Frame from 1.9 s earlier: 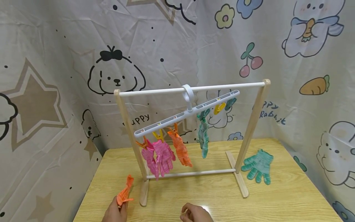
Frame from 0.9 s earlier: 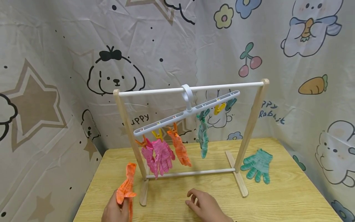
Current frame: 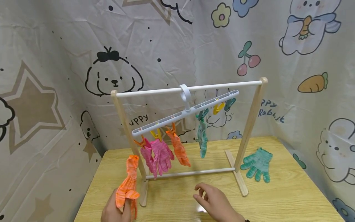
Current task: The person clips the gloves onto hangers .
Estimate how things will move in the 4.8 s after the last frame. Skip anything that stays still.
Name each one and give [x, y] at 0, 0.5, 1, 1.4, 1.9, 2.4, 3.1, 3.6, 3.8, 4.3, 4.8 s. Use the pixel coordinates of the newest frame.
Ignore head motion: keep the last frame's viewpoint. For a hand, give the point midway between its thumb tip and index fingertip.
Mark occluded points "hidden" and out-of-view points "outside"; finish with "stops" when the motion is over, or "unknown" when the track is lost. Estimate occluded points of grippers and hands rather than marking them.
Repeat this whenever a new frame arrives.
orange glove: [129, 183] [134, 178] [146, 173] [161, 172] [180, 167] [199, 166] [213, 160] [218, 156] [217, 154] stops
left hand: [127, 189] [133, 185] [143, 180] [160, 179] [178, 174] [197, 171] [208, 164] [212, 159] [211, 156] stops
right hand: [189, 189] [196, 184] [201, 178] [207, 172] [211, 165] [215, 154] [214, 141] [215, 131] [214, 127] [212, 115] [210, 112]

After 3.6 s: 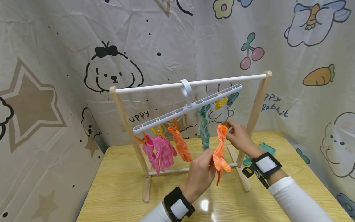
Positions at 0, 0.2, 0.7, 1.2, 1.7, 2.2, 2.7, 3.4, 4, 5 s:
orange glove: [220, 152] [220, 150] [218, 150] [218, 148] [219, 147] [217, 145] [216, 143] [214, 142] [214, 143] [211, 142]
left hand: [214, 155] [213, 153] [212, 151] [212, 151] [213, 150] [212, 148] [211, 146] [208, 143] stops
right hand: [217, 127] [216, 123] [214, 111] [212, 108] [214, 107] [214, 111] [213, 112] [212, 115] stops

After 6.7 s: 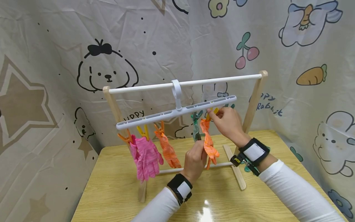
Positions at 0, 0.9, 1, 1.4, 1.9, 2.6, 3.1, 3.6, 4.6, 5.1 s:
orange glove: [209, 142] [206, 141] [205, 141] [203, 142] [202, 142] [205, 126] stops
left hand: [205, 144] [203, 148] [203, 148] [200, 148] [198, 150] [195, 158] [195, 171] [193, 178] [199, 190] [205, 192]
right hand: [207, 116] [206, 116] [206, 117] [207, 122] [208, 136] [207, 149] [208, 158] [205, 170] [213, 181] [222, 180]

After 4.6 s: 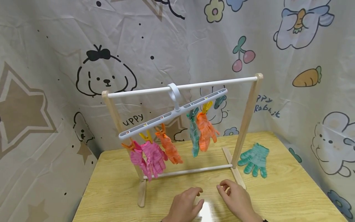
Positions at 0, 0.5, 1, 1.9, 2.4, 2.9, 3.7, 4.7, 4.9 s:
left hand: [198, 193] [205, 195] [210, 194] [216, 197] [218, 198] [217, 197] [216, 197] stops
right hand: [212, 183] [222, 182] [227, 183] [240, 174] [249, 159] [247, 161] [249, 164] [254, 167] [255, 169]

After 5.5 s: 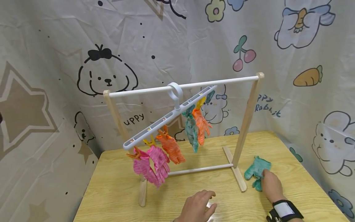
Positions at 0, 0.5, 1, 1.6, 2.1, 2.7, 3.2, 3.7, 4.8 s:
teal glove: [258, 171] [256, 176] [250, 176] [243, 173] [239, 172] [234, 167] [229, 158] [230, 152] [231, 151]
left hand: [211, 197] [207, 194] [202, 189] [197, 179] [202, 170] [209, 156] [214, 144] [215, 133] [214, 110]
right hand: [256, 175] [253, 181] [248, 175] [241, 173] [236, 173] [231, 167] [227, 159] [228, 153] [229, 151]

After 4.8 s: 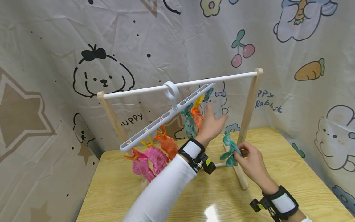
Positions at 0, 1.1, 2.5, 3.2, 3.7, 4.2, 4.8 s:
teal glove: [231, 150] [230, 151] [232, 152] [233, 152] [233, 153] [234, 156] [233, 158]
left hand: [213, 108] [208, 103] [218, 106] [227, 110] [233, 112] [234, 119] [229, 125]

